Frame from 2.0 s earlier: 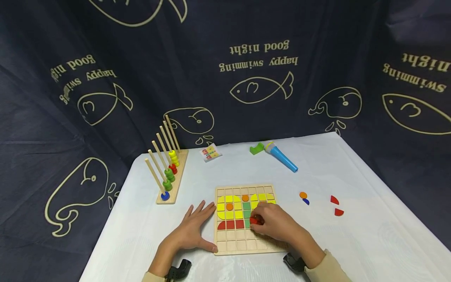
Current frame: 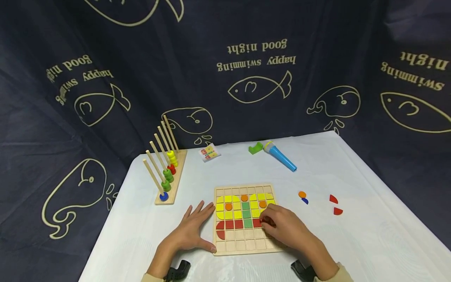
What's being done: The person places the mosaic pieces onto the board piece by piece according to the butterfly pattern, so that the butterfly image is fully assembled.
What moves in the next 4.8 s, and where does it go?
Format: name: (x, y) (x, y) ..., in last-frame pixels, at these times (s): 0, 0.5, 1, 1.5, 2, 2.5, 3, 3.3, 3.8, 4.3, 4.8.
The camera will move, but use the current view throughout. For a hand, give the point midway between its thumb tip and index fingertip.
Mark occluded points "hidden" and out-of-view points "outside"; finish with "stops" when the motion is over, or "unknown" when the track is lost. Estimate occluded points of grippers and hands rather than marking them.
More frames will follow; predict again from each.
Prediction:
orange round tile: (295, 226) (296, 226) (293, 224) (266, 223) (243, 227) (232, 234) stops
red quarter-circle tile: (286, 222) (286, 222) (286, 222) (286, 222) (286, 222) (286, 222) (286, 222) (286, 222) (286, 222) (287, 222) (292, 231)
right hand: (262, 226) (291, 229) (290, 226) (263, 227) (240, 230) (228, 238) (229, 238) (240, 233) (272, 223) (284, 225) (288, 223)

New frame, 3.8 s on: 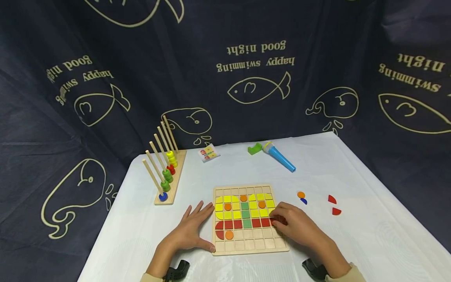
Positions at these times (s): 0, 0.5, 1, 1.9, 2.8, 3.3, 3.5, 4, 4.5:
red quarter-circle tile: (285, 222) (286, 222) (291, 231) (282, 222) (242, 233) (238, 236) stops
right hand: (271, 223) (283, 225) (286, 223) (279, 227) (241, 235) (238, 239) (238, 236) (247, 226) (284, 197)

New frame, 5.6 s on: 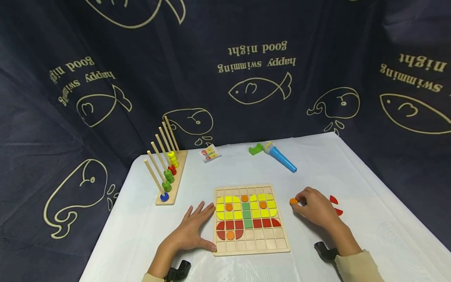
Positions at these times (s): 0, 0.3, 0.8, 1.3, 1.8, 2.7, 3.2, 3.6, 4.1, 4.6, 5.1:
orange round tile: (294, 201) (281, 207) (259, 225) (249, 233) stops
right hand: (296, 205) (283, 211) (261, 228) (251, 236) (264, 226) (274, 222) (248, 237) stops

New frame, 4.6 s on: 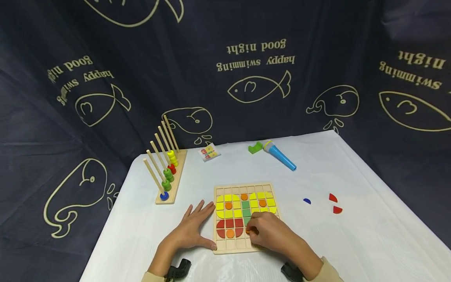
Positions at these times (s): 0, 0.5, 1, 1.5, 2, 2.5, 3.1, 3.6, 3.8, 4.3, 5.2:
orange round tile: (249, 231) (249, 232) (252, 229) (269, 230) stops
blue semicircle tile: (307, 201) (307, 201) (307, 201) (307, 201) (309, 207) (311, 212) (291, 213) (257, 223) (249, 228) stops
right hand: (252, 235) (250, 237) (254, 233) (269, 233) (295, 207) (313, 214) (291, 218) (257, 227) (249, 232) (249, 233) (319, 197)

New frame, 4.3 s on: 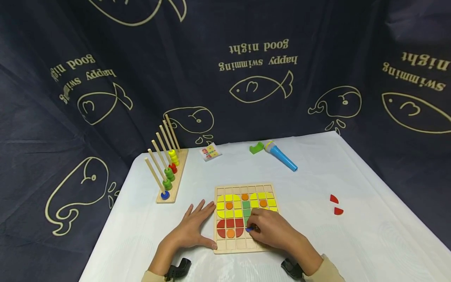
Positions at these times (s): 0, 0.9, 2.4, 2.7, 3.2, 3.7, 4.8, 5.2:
red quarter-circle tile: (334, 199) hidden (316, 205) (303, 207) (278, 216) (260, 230) stops
right hand: (250, 233) (320, 198) (315, 208) (302, 211) (278, 220) (259, 234) (323, 211) (333, 218)

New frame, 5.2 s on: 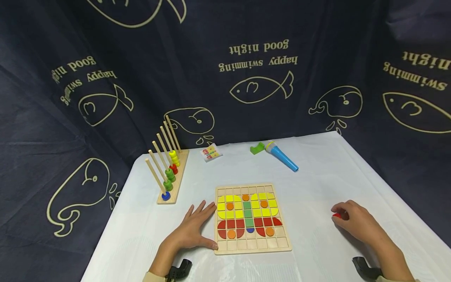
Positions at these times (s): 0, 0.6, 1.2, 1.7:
red quarter-circle tile: (338, 215) (318, 217) (307, 216) (289, 224)
right hand: (335, 218) (327, 223) (306, 220) (290, 229)

